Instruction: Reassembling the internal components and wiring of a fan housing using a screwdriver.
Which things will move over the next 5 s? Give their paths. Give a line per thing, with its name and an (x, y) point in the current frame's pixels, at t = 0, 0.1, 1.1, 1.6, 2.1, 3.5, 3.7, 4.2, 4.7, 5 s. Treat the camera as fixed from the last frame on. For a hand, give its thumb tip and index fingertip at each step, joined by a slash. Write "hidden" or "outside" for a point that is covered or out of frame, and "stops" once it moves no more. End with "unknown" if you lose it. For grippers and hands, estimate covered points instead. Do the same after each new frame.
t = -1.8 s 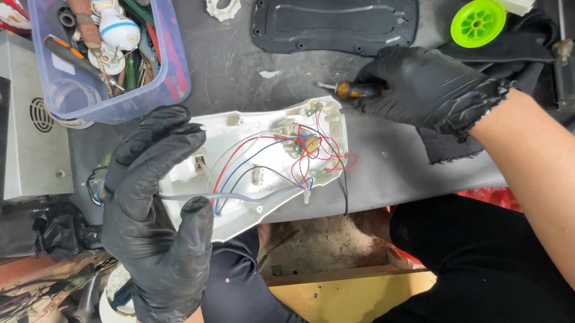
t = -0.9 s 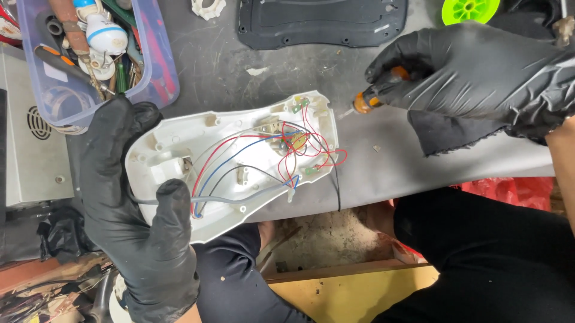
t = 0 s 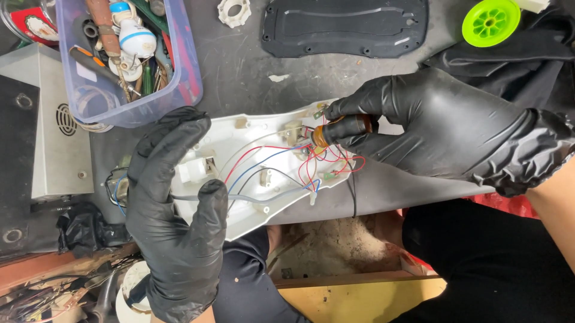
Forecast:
stubby orange and black screwdriver: (336, 132) (338, 132) (337, 119) (333, 125) (327, 122) (317, 129) (318, 122) (321, 124) (321, 125) (318, 130)
white fan housing with wiring: (259, 167) (259, 167) (261, 168) (260, 169) (263, 169) (244, 180) (247, 176) (247, 180) (246, 180) (242, 184)
left hand: (215, 182)/(197, 132) (214, 183)/(198, 134) (215, 181)/(204, 132) (215, 180)/(204, 130) (215, 177)/(205, 131) (89, 247)/(163, 117) (136, 192)/(165, 116) (145, 222)/(167, 114) (158, 208)/(171, 116) (156, 213)/(172, 117)
right hand: (347, 144)/(331, 128) (350, 144)/(332, 131) (337, 133)/(329, 110) (336, 145)/(321, 117) (328, 133)/(314, 108) (333, 126)/(304, 99) (330, 109)/(311, 102) (335, 124)/(309, 103) (323, 126)/(309, 92) (331, 125)/(305, 100)

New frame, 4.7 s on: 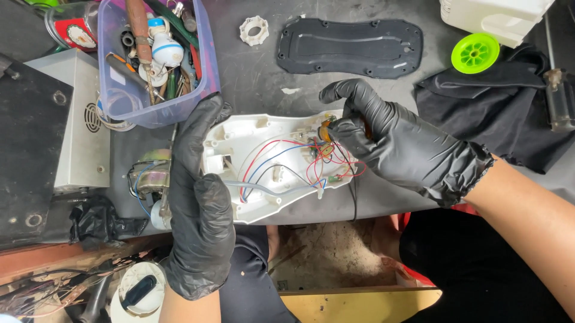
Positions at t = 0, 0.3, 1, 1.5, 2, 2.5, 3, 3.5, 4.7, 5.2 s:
stubby orange and black screwdriver: (330, 130) (327, 135) (329, 138) (333, 134) (333, 135) (331, 137) (330, 137) (329, 137) (342, 135) (334, 131)
white fan housing with wiring: (272, 165) (270, 167) (276, 165) (283, 162) (281, 159) stops
left hand: (208, 178)/(213, 111) (208, 180)/(214, 112) (256, 190)/(272, 167) (282, 185)/(278, 184) (279, 170)/(274, 165) (281, 158)/(274, 161) (281, 165)/(277, 167) (293, 159)/(283, 162) (285, 165)/(274, 146) (282, 167)/(264, 159)
right hand: (332, 131)/(321, 102) (339, 130)/(317, 110) (341, 133)/(323, 121) (347, 138)/(324, 122) (362, 152)/(337, 144) (351, 143)/(324, 121) (352, 147)/(325, 130) (351, 144)/(324, 129) (351, 152)/(333, 114) (350, 131)/(326, 107)

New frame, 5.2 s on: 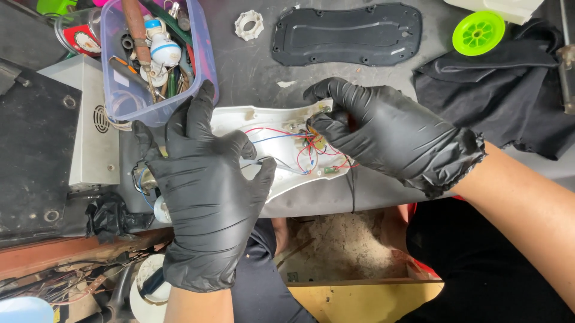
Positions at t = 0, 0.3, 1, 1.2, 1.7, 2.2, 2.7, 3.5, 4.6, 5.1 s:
white fan housing with wiring: (267, 152) (265, 152) (256, 156) (254, 158) (244, 161) (241, 161) (244, 160) (247, 159) (246, 160) (273, 163)
left hand: (267, 162)/(249, 154) (265, 161)/(247, 159) (188, 145)/(191, 114) (180, 146)/(194, 119) (181, 151)/(202, 122) (184, 148)/(204, 124) (185, 147)/(203, 122) (186, 145)/(206, 121) (207, 141)/(205, 124) (248, 118)/(254, 104)
right hand: (334, 124)/(310, 100) (319, 111)/(298, 96) (325, 123)/(315, 92) (338, 116)/(313, 99) (333, 124)/(315, 91) (324, 111)/(318, 92) (337, 115)/(318, 91) (321, 129)/(311, 120) (323, 123)/(307, 125) (319, 120)/(317, 116)

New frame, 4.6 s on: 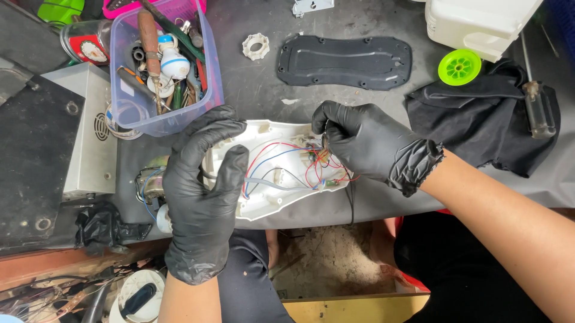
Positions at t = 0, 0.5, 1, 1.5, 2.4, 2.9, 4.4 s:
stubby orange and black screwdriver: (327, 139) (328, 139) (328, 139) (335, 135) (339, 135) (341, 140) (329, 132)
white fan housing with wiring: (273, 166) (286, 172) (289, 167) stops
left hand: (239, 147)/(237, 131) (265, 129)/(272, 116) (292, 112)/(286, 120) (310, 106)/(285, 125) (280, 114)/(276, 130) (285, 119)/(279, 133) (291, 136)/(282, 141)
right hand: (332, 137)/(318, 138) (329, 134)/(327, 131) (332, 131)/(333, 121) (340, 141)/(331, 118) (338, 140)/(326, 129) (338, 148)/(329, 131) (309, 143)/(309, 135)

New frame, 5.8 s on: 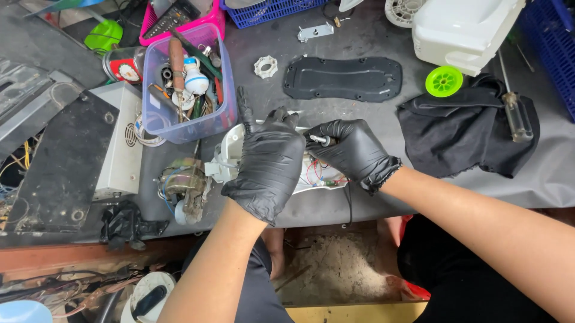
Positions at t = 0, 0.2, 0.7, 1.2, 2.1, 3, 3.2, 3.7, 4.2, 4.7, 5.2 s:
stubby orange and black screwdriver: (326, 141) (329, 142) (337, 138) (339, 141) (334, 141) (332, 145) (346, 133) (338, 136) (339, 134) (335, 142) (336, 139)
left hand: (281, 152)/(287, 131) (283, 152)/(288, 133) (283, 149)/(286, 137) (284, 146)/(284, 138) (285, 136)/(280, 139) (290, 126)/(275, 138) (291, 122)/(275, 137) (298, 130)/(298, 106) (289, 126)/(281, 136) (287, 126)/(281, 141) (288, 128)/(283, 142)
right hand: (305, 148)/(306, 137) (307, 145)/(306, 137) (345, 136)/(332, 135) (341, 144)/(337, 129) (335, 121)/(326, 127) (335, 136)/(331, 125) (333, 143)/(332, 129) (343, 119)/(336, 120) (351, 116)/(333, 124) (344, 136)/(330, 136) (341, 151)/(337, 134)

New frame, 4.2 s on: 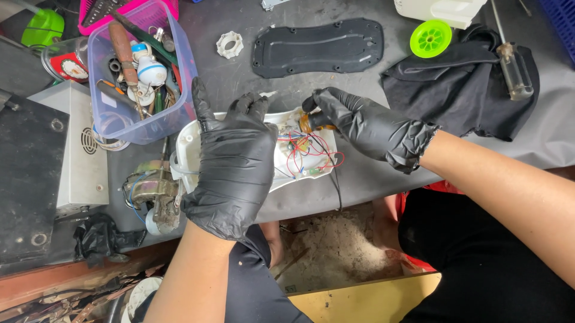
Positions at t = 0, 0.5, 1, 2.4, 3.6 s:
stubby orange and black screwdriver: (312, 121) (309, 130) (311, 126) (301, 121) (367, 63)
left hand: (255, 118)/(249, 130) (252, 118)/(250, 135) (255, 120)/(252, 136) (257, 150)/(265, 129) (259, 131)/(261, 119)
right hand: (322, 99)/(305, 110) (318, 122)/(303, 123) (318, 139)/(311, 120) (284, 136)/(285, 122) (336, 71)/(343, 63)

